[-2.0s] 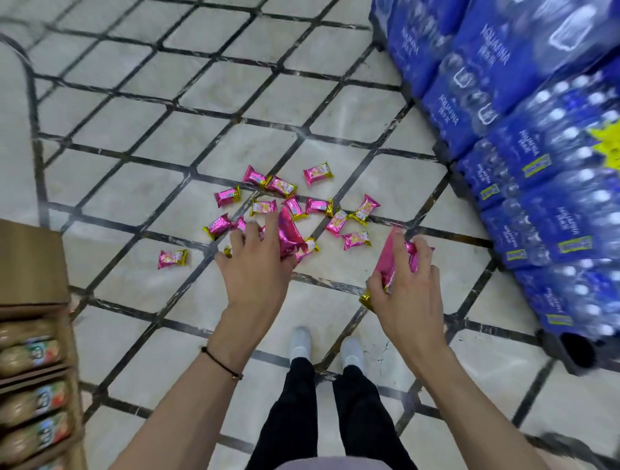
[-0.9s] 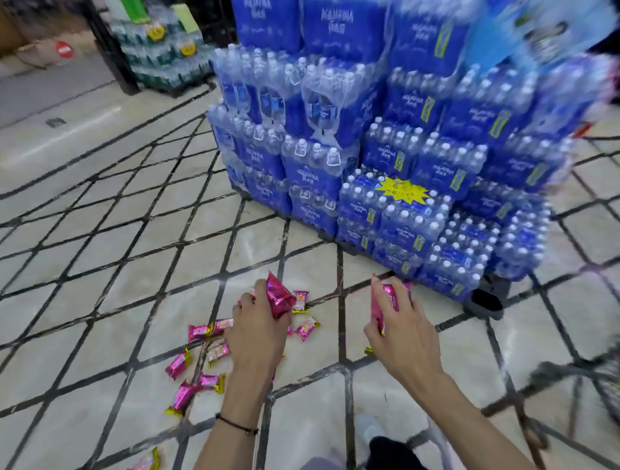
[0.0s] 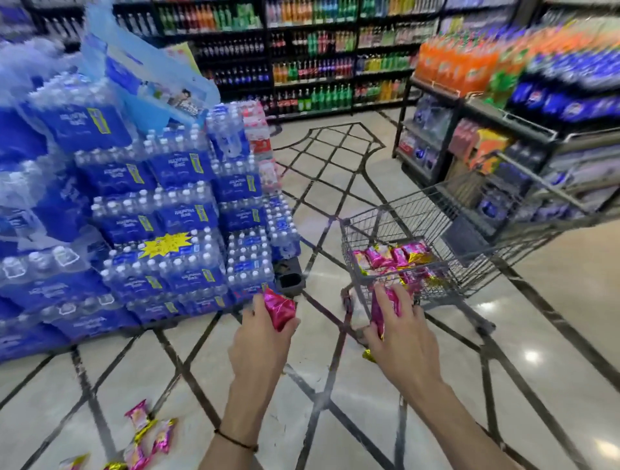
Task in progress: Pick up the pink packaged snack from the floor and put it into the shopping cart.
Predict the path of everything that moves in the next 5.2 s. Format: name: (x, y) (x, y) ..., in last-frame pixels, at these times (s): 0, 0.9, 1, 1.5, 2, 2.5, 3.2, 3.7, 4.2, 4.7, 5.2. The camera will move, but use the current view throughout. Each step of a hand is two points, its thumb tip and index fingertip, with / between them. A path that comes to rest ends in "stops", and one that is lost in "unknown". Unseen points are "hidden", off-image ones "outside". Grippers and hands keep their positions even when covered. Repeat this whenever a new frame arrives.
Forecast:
pink and gold snack packet: (279, 310) (421, 249) (418, 236) (411, 213) (404, 240) (393, 275) (396, 275) (390, 277) (390, 277) hidden hidden
pink and gold snack packet: (384, 308) (496, 242) (492, 224) (466, 198) (445, 214) (437, 255) (437, 258) (448, 221) hidden hidden hidden
left hand: (296, 316)/(262, 301) (444, 246)/(418, 231) (441, 232)/(417, 219) (438, 201)/(413, 198) (426, 224)/(411, 224) (410, 257)/(390, 260) (413, 256)/(391, 258) (412, 225)/(400, 223) (412, 204)/(396, 201) (382, 261)/(360, 259) (350, 395)/(324, 415)
right hand: (369, 325)/(380, 285) (483, 253)/(492, 226) (479, 235)/(487, 211) (460, 205)/(464, 190) (445, 219)/(443, 209) (437, 262)/(432, 250) (436, 262)/(432, 254) (445, 211)/(440, 212) (432, 190)/(423, 189) (397, 231)/(380, 228) (348, 321)/(323, 319)

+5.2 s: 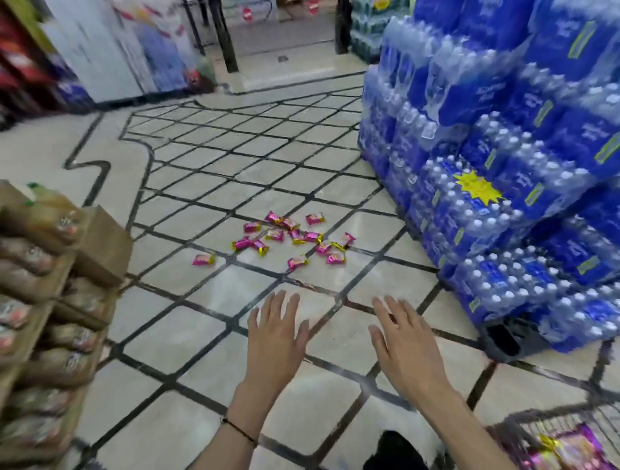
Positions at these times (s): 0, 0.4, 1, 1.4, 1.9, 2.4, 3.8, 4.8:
pink and gold snack packet: (297, 262) (297, 262) (297, 262) (297, 262) (297, 262) (297, 262) (292, 213) (287, 111)
pink and gold snack packet: (335, 259) (335, 259) (335, 259) (335, 259) (335, 259) (335, 259) (321, 208) (345, 104)
left hand: (304, 322)/(294, 303) (308, 260)/(299, 251) (306, 185)/(301, 178) (294, 170)/(292, 168) (302, 206)/(301, 201) (307, 258)/(306, 249) (295, 218)/(290, 206) (294, 112)/(282, 99)
right hand: (375, 327)/(378, 304) (360, 259)/(361, 244) (342, 187)/(341, 177) (317, 166)/(318, 159) (318, 198)/(317, 193) (329, 252)/(324, 246) (320, 213)/(321, 204) (342, 110)/(346, 99)

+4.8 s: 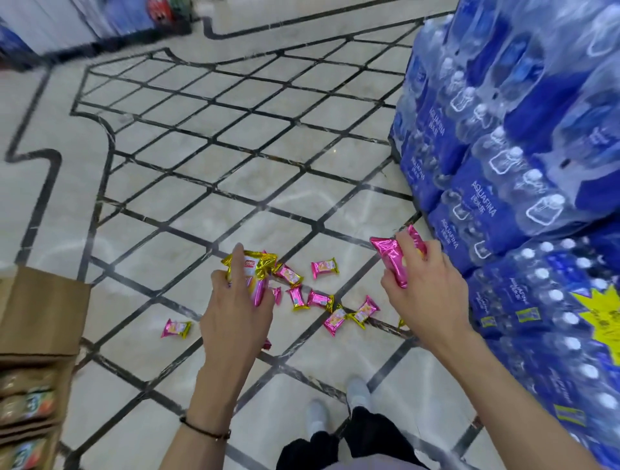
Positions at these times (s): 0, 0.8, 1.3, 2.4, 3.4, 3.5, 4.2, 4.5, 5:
pink and gold snack packet: (254, 271) (288, 255) (474, 467) hidden hidden hidden outside outside outside
pink and gold snack packet: (397, 257) (451, 329) outside hidden hidden hidden outside outside outside
left hand: (268, 282)/(238, 245) (292, 276)/(280, 214) outside/(519, 422) unknown
right hand: (390, 271)/(402, 238) (431, 334)/(476, 307) outside unknown

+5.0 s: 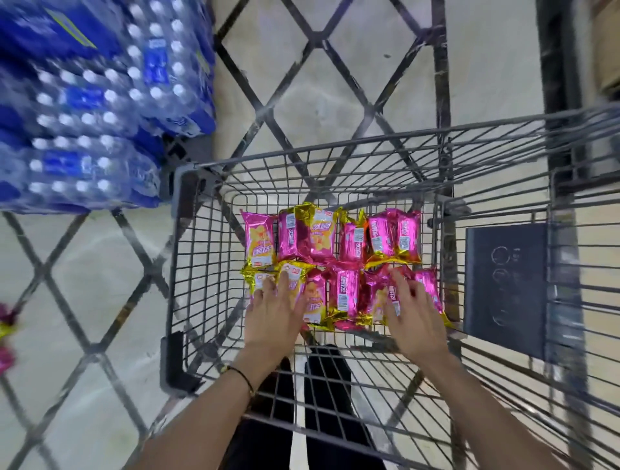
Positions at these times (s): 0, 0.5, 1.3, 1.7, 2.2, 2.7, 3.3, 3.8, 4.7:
left hand: (305, 293)/(281, 269) (235, 334)/(226, 282) unknown
right hand: (385, 293)/(397, 268) (360, 351)/(374, 303) unknown

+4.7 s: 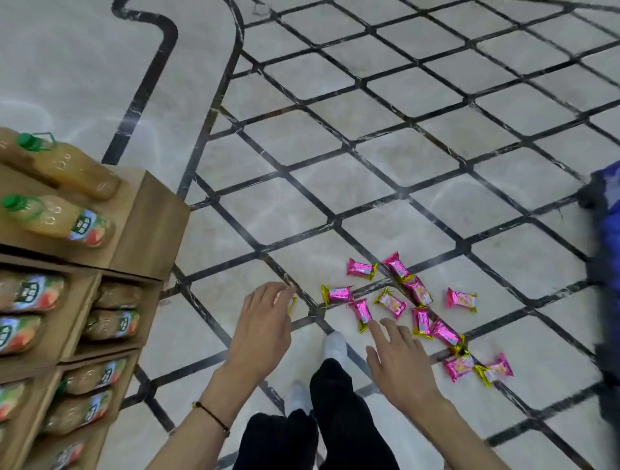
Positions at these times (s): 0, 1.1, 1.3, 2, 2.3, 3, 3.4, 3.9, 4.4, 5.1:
pink and gold snack packet: (291, 303) (291, 303) (285, 297) (304, 273) (307, 244) (375, 223) (415, 266) outside hidden hidden
pink and gold snack packet: (361, 313) (361, 313) (361, 310) (372, 291) (401, 268) (511, 282) outside outside hidden hidden
left hand: (277, 320)/(292, 295) (277, 311)/(294, 292) (276, 304)/(293, 289) (307, 280)/(302, 261) (315, 250)/(301, 227) (376, 242)/(359, 189) (405, 283)/(414, 220) outside unknown
right hand: (373, 356)/(375, 333) (354, 317)/(357, 300) (356, 314)/(361, 300) (367, 295)/(375, 278) (390, 274)/(410, 255) (488, 293)/(540, 255) (614, 455)/outside unknown

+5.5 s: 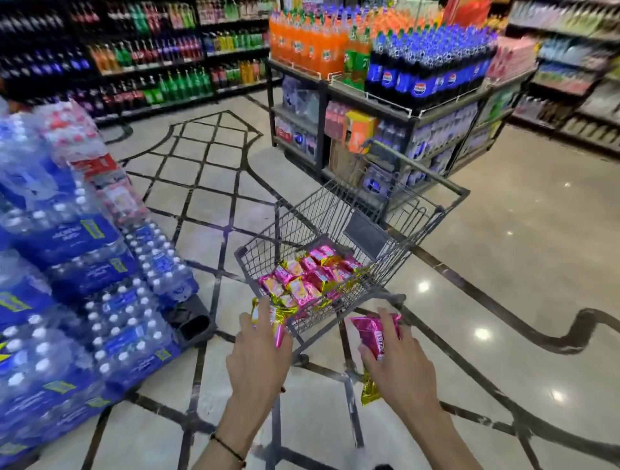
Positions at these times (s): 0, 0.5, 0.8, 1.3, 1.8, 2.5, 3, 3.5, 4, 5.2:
pink and gold snack packet: (274, 320) (312, 245) (306, 230) (306, 239) (306, 266) (307, 256) (309, 240) hidden hidden hidden
pink and gold snack packet: (373, 336) (373, 239) (354, 221) (341, 229) (337, 255) (338, 251) (319, 234) hidden hidden hidden
left hand: (286, 330)/(266, 299) (314, 250)/(295, 238) (310, 234)/(290, 228) (314, 244)/(295, 240) (313, 270)/(295, 268) (313, 260)/(295, 260) (298, 253)/(281, 251) (269, 320)/(239, 333) outside unknown
right hand: (361, 341)/(383, 307) (367, 243)/(374, 221) (349, 224)/(354, 206) (339, 232)/(340, 218) (337, 257)/(336, 246) (338, 255)/(336, 241) (314, 225)/(309, 224) (272, 276)/(252, 273) outside unknown

